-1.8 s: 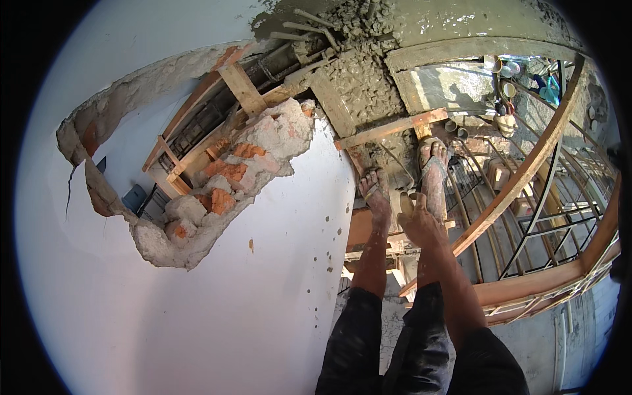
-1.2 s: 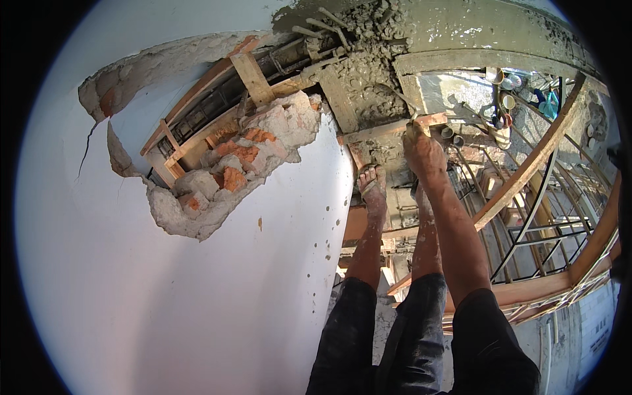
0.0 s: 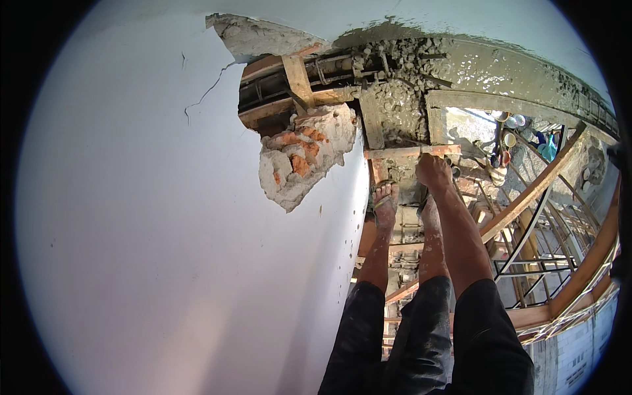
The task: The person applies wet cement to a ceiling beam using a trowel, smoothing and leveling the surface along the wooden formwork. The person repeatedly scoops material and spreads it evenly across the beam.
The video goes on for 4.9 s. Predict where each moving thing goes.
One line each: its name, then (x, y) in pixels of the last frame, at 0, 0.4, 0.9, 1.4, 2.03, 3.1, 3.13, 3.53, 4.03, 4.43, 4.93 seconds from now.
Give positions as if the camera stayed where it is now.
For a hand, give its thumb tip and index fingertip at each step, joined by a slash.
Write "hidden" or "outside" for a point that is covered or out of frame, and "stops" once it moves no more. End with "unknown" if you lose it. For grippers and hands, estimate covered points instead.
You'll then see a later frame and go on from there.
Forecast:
steel trowel with wooden handle: (424, 126) (424, 129) (418, 119) (502, 113) (487, 75) (421, 149) (419, 155) (406, 177) (413, 204) (411, 197) (419, 163)
right hand: (422, 165)/(426, 167) (408, 148)/(412, 152) (404, 151)/(410, 150) (492, 131)/(484, 133) (473, 97)/(468, 102) (413, 193)/(425, 180) (409, 198)/(423, 186) (403, 205)/(412, 203) (413, 223)/(420, 216) (407, 222)/(418, 213) (407, 208)/(421, 193)

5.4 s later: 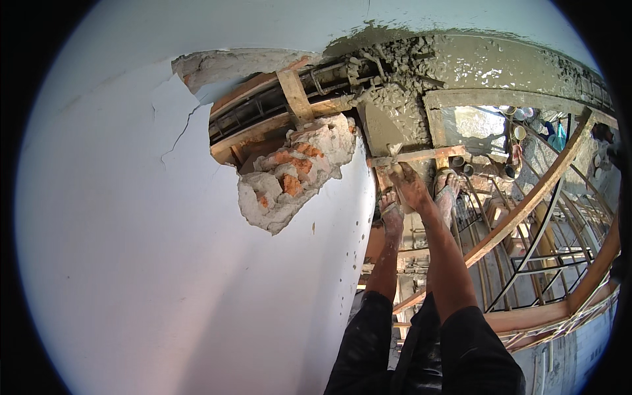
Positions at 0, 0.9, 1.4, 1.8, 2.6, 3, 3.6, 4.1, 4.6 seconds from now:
steel trowel with wooden handle: (386, 135) (341, 89) (358, 85) (389, 134) (444, 97) (478, 108) (477, 92) (443, 91) (452, 119)
right hand: (397, 167)/(392, 158) (344, 112)/(340, 116) (366, 106)/(358, 110) (402, 169)/(396, 159) (433, 131)/(443, 131) (444, 127)/(447, 131) (447, 125)/(459, 124) (443, 134)/(456, 129) (453, 157)/(459, 145)

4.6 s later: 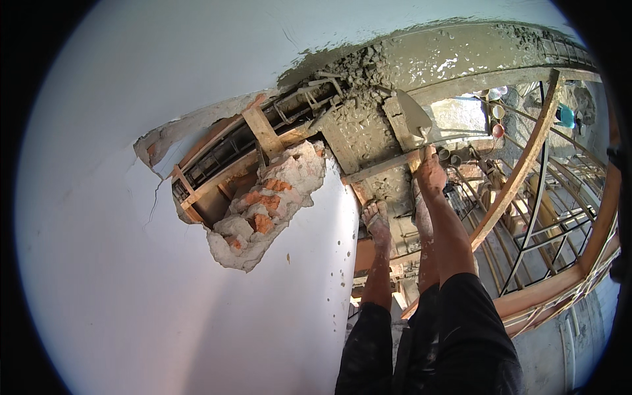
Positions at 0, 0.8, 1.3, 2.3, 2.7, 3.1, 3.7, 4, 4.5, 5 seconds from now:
steel trowel with wooden handle: (417, 120) (409, 138) (485, 242) (458, 251) (451, 208) (410, 176) (374, 137) (337, 138) (343, 151) (383, 148)
left hand: (384, 209)/(375, 200) (384, 208)/(376, 198) (383, 213)/(373, 203) (337, 231)/(316, 225) (323, 254)/(297, 254) (318, 303)/(287, 317) (366, 380)/outside (403, 306)/(408, 296) (407, 280)/(414, 260) (412, 220)/(407, 208)
right hand: (425, 158)/(429, 144) (424, 175)/(424, 162) (473, 295)/(480, 278) (461, 279)/(473, 264) (453, 244)/(464, 227) (432, 204)/(435, 181) (411, 139)/(403, 133) (369, 148)/(370, 132) (368, 154)/(371, 159) (410, 163)/(413, 149)

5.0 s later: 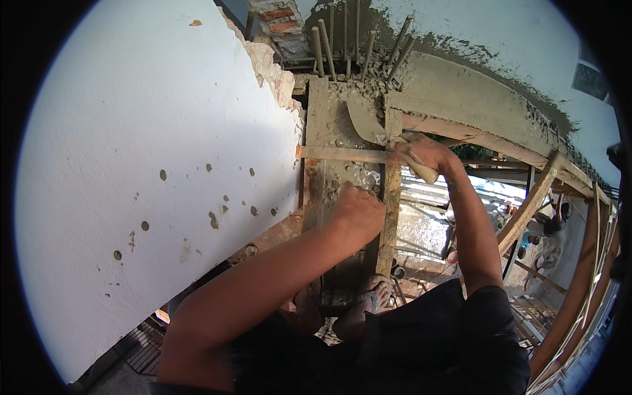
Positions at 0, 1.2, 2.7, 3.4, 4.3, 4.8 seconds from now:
steel trowel with wooden handle: (367, 125) (383, 262) (387, 175) (366, 205) (351, 212) (352, 210)
left hand: (369, 226)/(367, 211) (336, 134)/(327, 126) (331, 152)/(330, 140) (331, 145)/(328, 137) stops
right hand: (393, 152)/(400, 148) (406, 298)/(405, 279) (425, 217)/(423, 197) (399, 210)/(392, 197) (382, 224)/(378, 212) (384, 225)/(379, 211)

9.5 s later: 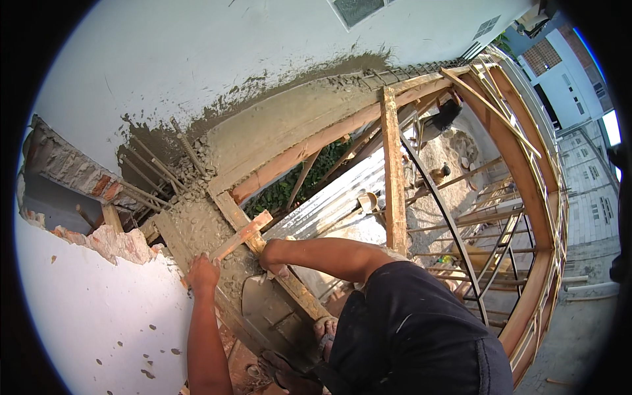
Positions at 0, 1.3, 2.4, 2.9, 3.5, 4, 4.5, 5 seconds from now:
steel trowel with wooden handle: (256, 289) (256, 289) (261, 288) (258, 287) (257, 216) (236, 269) (215, 269) (235, 286)
left hand: (217, 260)/(204, 256) (217, 261)/(204, 256) (220, 260)/(207, 257) (220, 257)/(203, 249) (195, 258)/(189, 253) (190, 230)/(183, 224) (267, 277)/(263, 264) (327, 374)/(317, 361)
right hand: (290, 276)/(282, 267) (289, 278)/(282, 267) (294, 274)/(287, 266) (297, 269)/(280, 262) (279, 250)/(286, 233) (276, 273)/(267, 257) (257, 259)/(242, 254) (276, 262)/(264, 261)

